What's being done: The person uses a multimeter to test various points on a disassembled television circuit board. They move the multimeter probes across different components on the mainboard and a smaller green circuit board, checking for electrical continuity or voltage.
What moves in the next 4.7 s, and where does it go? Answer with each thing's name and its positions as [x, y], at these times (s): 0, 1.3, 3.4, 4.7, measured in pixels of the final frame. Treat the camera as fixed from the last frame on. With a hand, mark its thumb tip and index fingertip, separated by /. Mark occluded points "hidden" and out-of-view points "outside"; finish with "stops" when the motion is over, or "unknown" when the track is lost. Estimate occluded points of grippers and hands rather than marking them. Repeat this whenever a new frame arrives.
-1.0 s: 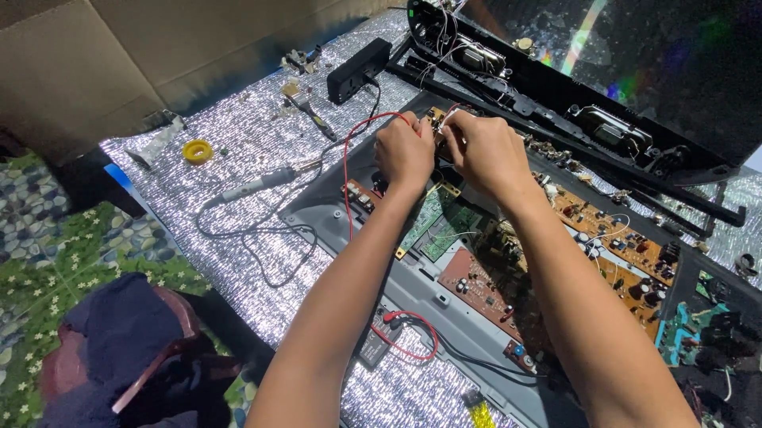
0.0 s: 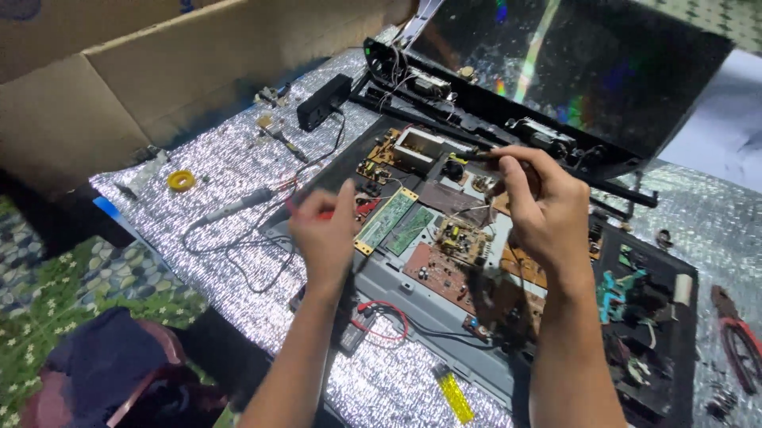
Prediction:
red multimeter probe: [321, 215] [299, 410] [347, 401] [621, 188]
black multimeter probe: [482, 156] [461, 315] outside [682, 233]
left hand: [359, 189]/[359, 212] [306, 368]/[314, 417] [351, 366]/[357, 410] [647, 184]/[627, 198]
right hand: [507, 161]/[490, 154] [465, 329]/[454, 314] outside [694, 228]/[689, 229]

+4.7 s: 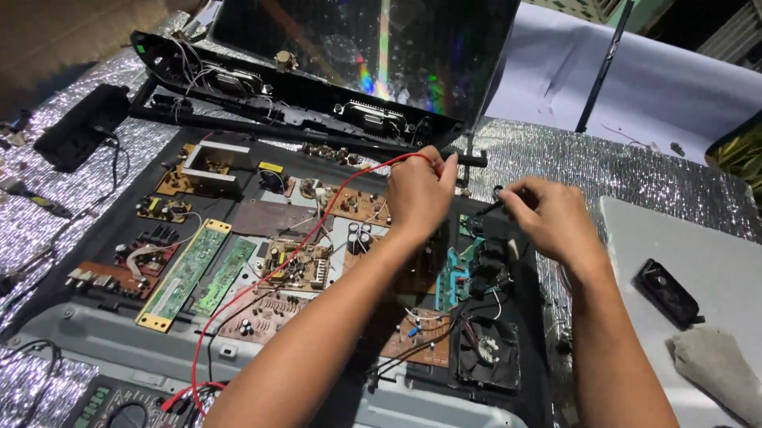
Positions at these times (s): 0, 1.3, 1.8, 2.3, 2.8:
red multimeter probe: [436, 170] [458, 195] [456, 180] [458, 184] [448, 179]
left hand: [456, 161]/[444, 179] [473, 192]/[466, 214] [468, 178]/[464, 195] [472, 186]/[464, 201] [464, 178]/[458, 195]

